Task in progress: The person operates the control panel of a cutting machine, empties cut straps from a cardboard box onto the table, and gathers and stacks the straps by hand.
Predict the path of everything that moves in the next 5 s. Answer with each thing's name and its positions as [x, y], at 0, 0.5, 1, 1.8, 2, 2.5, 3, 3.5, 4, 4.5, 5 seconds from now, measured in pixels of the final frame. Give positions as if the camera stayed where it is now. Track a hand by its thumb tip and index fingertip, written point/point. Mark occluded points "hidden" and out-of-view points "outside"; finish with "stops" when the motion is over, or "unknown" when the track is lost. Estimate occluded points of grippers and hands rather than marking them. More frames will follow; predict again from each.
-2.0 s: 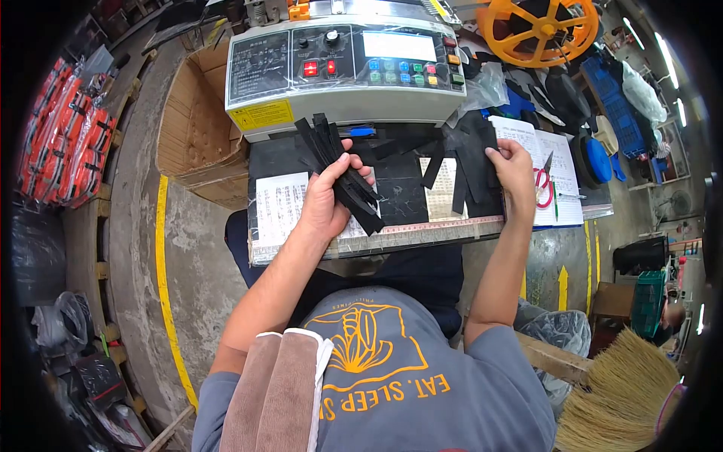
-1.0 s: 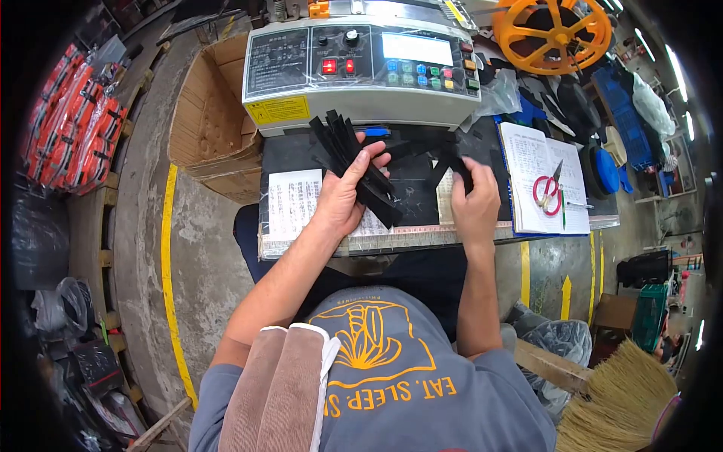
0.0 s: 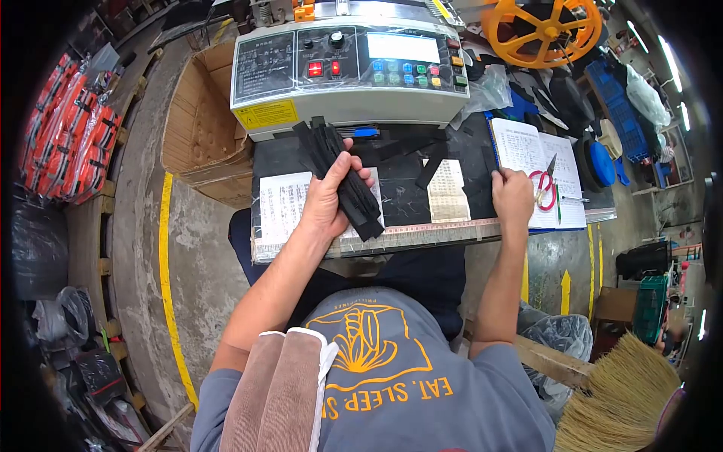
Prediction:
bundle of black straps: [342, 181] [336, 178] [303, 186] stops
few short black straps: hidden [477, 192] [441, 157] [441, 171] [441, 175] [449, 177] [441, 176] [445, 179] [445, 189] [460, 175] [418, 156]
single black strap: [406, 147] [406, 147] [401, 147] [406, 162] [404, 172] [404, 170] [405, 167] [401, 159] [401, 159] [401, 159] [393, 158]
left hand: [340, 155]/[348, 142] [326, 154]/[334, 138] [289, 164]/[299, 146] [291, 163]/[300, 145] [292, 164]/[301, 145] [302, 166]/[305, 148] stops
right hand: [494, 173]/[500, 171] [490, 203]/[484, 183] [445, 165]/[424, 135] [447, 185]/[438, 156] [445, 188]/[439, 156] [452, 188]/[448, 171] [456, 160]/[451, 154] [458, 183]/[455, 167] [454, 197]/[454, 181] [479, 180]/[472, 169] [416, 159]/[413, 137]

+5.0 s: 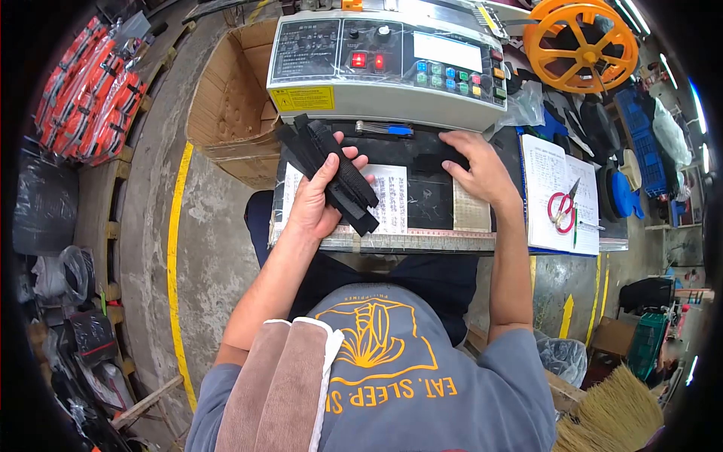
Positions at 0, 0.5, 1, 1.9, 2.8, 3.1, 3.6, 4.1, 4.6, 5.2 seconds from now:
bundle of black straps: [331, 175] [334, 173] [329, 175] [320, 175] [330, 172] [367, 173] [378, 170] [394, 194] [396, 199] [402, 201]
blue-handled metal tool: [386, 130] [386, 130] [386, 130] [386, 130] [476, 167] stops
few short black straps: [450, 162] [437, 164] [352, 162] hidden hidden hidden hidden hidden hidden hidden
left hand: [331, 156]/[334, 136] [339, 155]/[340, 136] [334, 156]/[339, 139] [332, 160]/[332, 139] [345, 163]/[341, 139] [389, 187]/[377, 138] [355, 193]/[311, 128] [355, 167]/[357, 137] [393, 221]/[389, 165] [396, 226]/[405, 170]
right hand: [447, 164]/[447, 143] [433, 173]/[438, 163] [353, 161]/[354, 149] [346, 175]/[342, 158] [480, 177]/[483, 166] [394, 188]/[373, 158] [391, 193]/[375, 163] [399, 222]/[401, 161] [400, 222]/[407, 165] [406, 235]/[436, 163]

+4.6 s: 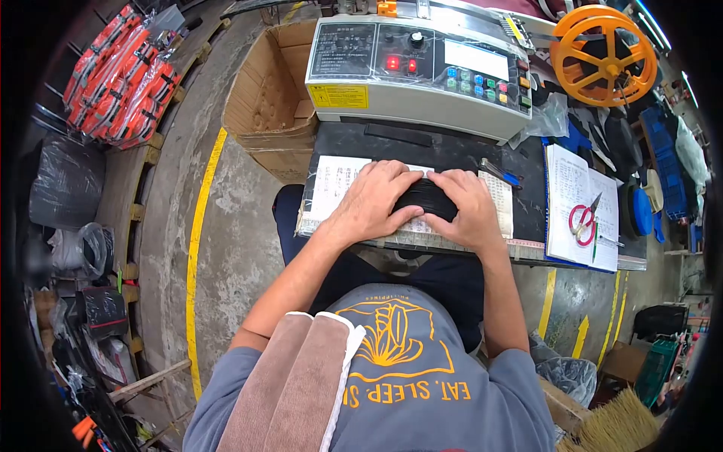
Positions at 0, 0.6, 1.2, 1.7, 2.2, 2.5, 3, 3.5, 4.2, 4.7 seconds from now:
bundle of black straps: [423, 198] [429, 200] [420, 192] [417, 192] [500, 189] [508, 189] [511, 191] [511, 191] [512, 192] [457, 180]
single black strap: [398, 134] [398, 134] [398, 134] [398, 134] [404, 133] [408, 133] [410, 134] [410, 149] [413, 146] [443, 172]
left hand: [418, 218]/[418, 164] [421, 224]/[433, 170] [408, 211]/[420, 169] [404, 202]/[408, 160] [400, 145]/[397, 136] [401, 135]/[394, 134] [397, 134]/[393, 136] [396, 149]/[397, 138] [398, 145]/[395, 139] [441, 169]/[442, 174]
right hand: [425, 221]/[435, 165] [430, 234]/[463, 165] [431, 213]/[431, 171] [433, 210]/[435, 173] [501, 217]/[491, 182] [515, 214]/[495, 185] [519, 216]/[495, 190] [517, 216]/[495, 189] [516, 217]/[498, 187] [477, 201]/[455, 169]

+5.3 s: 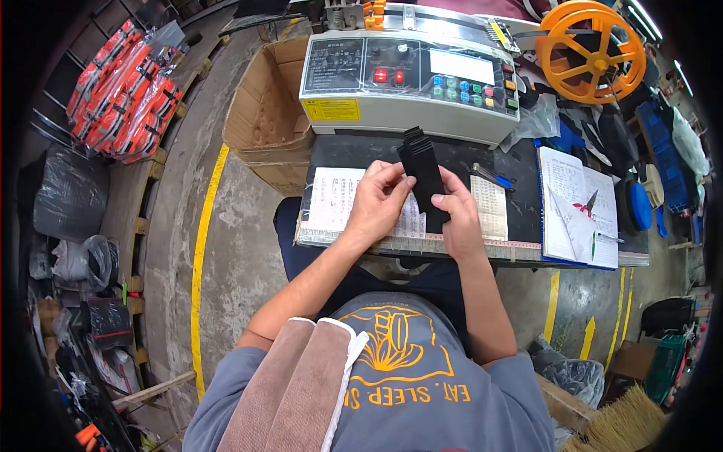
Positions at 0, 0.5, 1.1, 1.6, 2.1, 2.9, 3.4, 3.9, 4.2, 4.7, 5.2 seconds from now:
bundle of black straps: [425, 179] [413, 200] [414, 183] [411, 182] [410, 200] [414, 203] [406, 196] [409, 193] [406, 165] [408, 191] [408, 193]
left hand: [402, 178]/[405, 162] [356, 160]/[380, 142] [429, 216]/[406, 134] [407, 203]/[386, 134] [398, 221]/[404, 174] [406, 212]/[412, 211] [394, 219]/[378, 149] [402, 221]/[369, 157] [392, 183]/[380, 144] [389, 211]/[390, 167] [413, 216]/[405, 173]
right hand: [433, 198]/[426, 168] [427, 222]/[432, 175] [408, 208]/[425, 161] [409, 210]/[422, 167] [418, 219]/[419, 178] [436, 211]/[430, 186] [420, 218]/[420, 174] [422, 216]/[418, 173] [423, 183]/[422, 157] [422, 212]/[420, 164] [430, 227]/[461, 194]

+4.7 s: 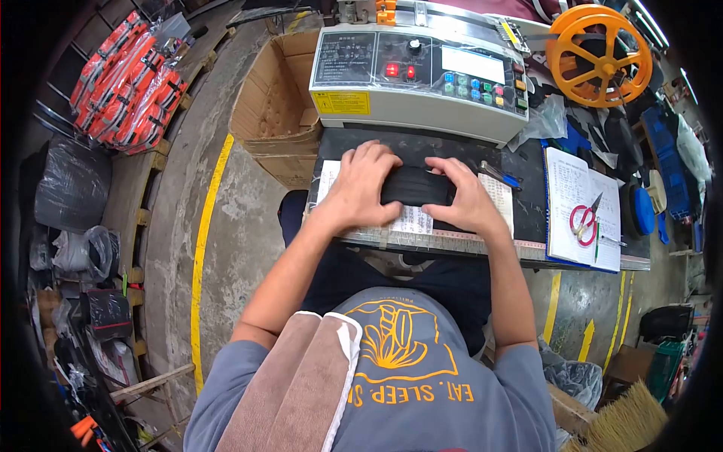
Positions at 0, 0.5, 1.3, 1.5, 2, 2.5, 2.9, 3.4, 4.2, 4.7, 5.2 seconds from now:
left hand: [397, 206]/[399, 162] [421, 212]/[414, 169] [420, 216]/[414, 154] [419, 217]/[413, 153] [413, 217]/[414, 163] [405, 218]/[370, 154] [408, 224]/[371, 154] [421, 208]/[418, 169] stops
right hand: [429, 208]/[429, 160] [437, 223]/[469, 192] [432, 216]/[458, 161] [436, 214]/[460, 155] [431, 213]/[428, 164] [430, 214]/[425, 173] [432, 212]/[425, 174] [439, 207]/[440, 165] [444, 226]/[441, 208] [443, 218]/[439, 205] [442, 218]/[439, 204]

